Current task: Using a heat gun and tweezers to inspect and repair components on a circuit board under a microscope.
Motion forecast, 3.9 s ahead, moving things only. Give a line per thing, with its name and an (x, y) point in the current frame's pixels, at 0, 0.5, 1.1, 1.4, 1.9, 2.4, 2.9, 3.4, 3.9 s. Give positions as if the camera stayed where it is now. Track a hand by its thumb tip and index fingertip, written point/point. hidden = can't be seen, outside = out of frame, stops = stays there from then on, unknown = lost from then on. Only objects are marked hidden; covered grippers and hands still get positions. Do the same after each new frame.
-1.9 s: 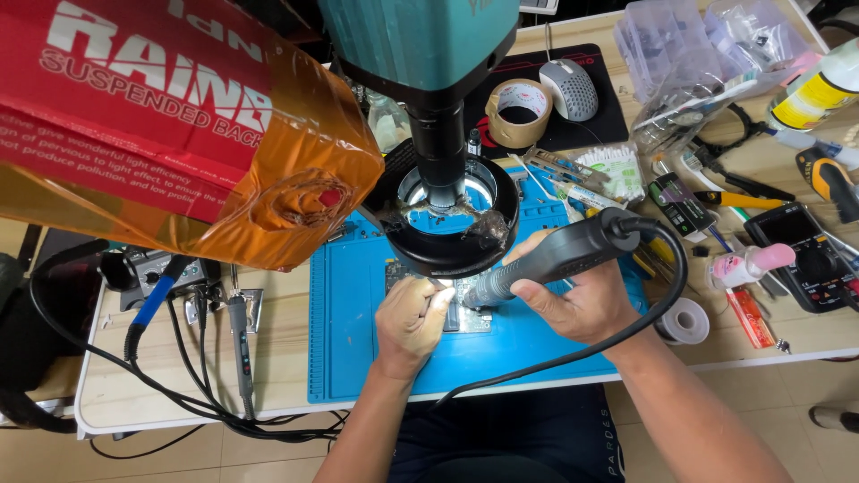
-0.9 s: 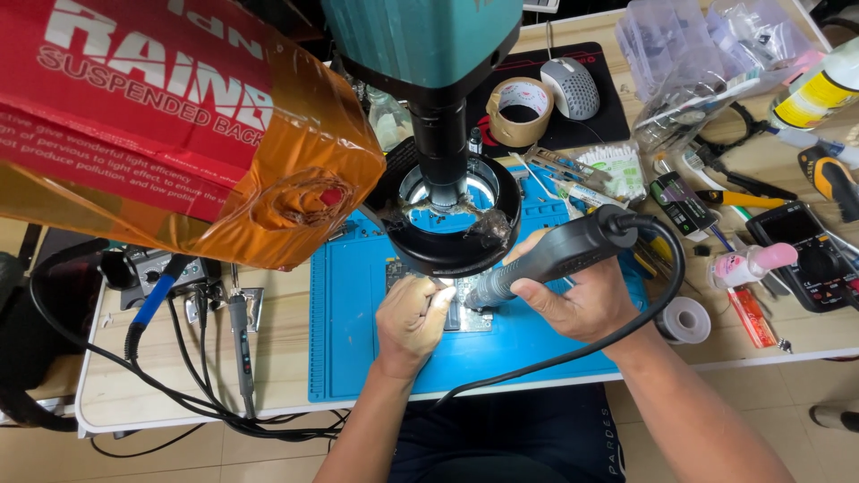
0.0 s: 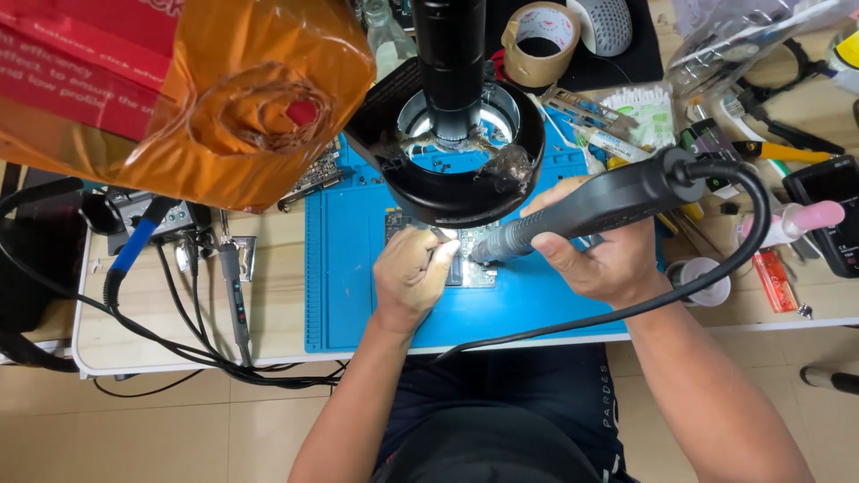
black heat gun: (591, 208) (588, 209) (579, 217) (581, 214) (580, 213) (577, 212) (579, 210) (577, 210) (572, 213)

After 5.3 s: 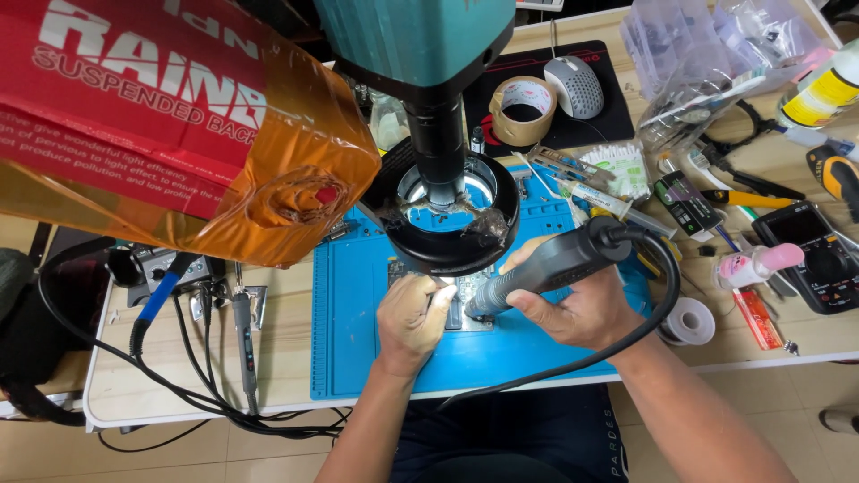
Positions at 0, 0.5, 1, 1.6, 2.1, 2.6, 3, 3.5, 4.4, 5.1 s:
right hand: (509, 294)/(509, 266) (504, 294)/(507, 266) (503, 293)/(506, 265) (508, 285)/(508, 257) (509, 285)/(508, 261) (509, 283)/(507, 257) (510, 282)/(509, 257) (507, 284)/(509, 259) (514, 294)/(525, 258) (508, 292)/(518, 260)

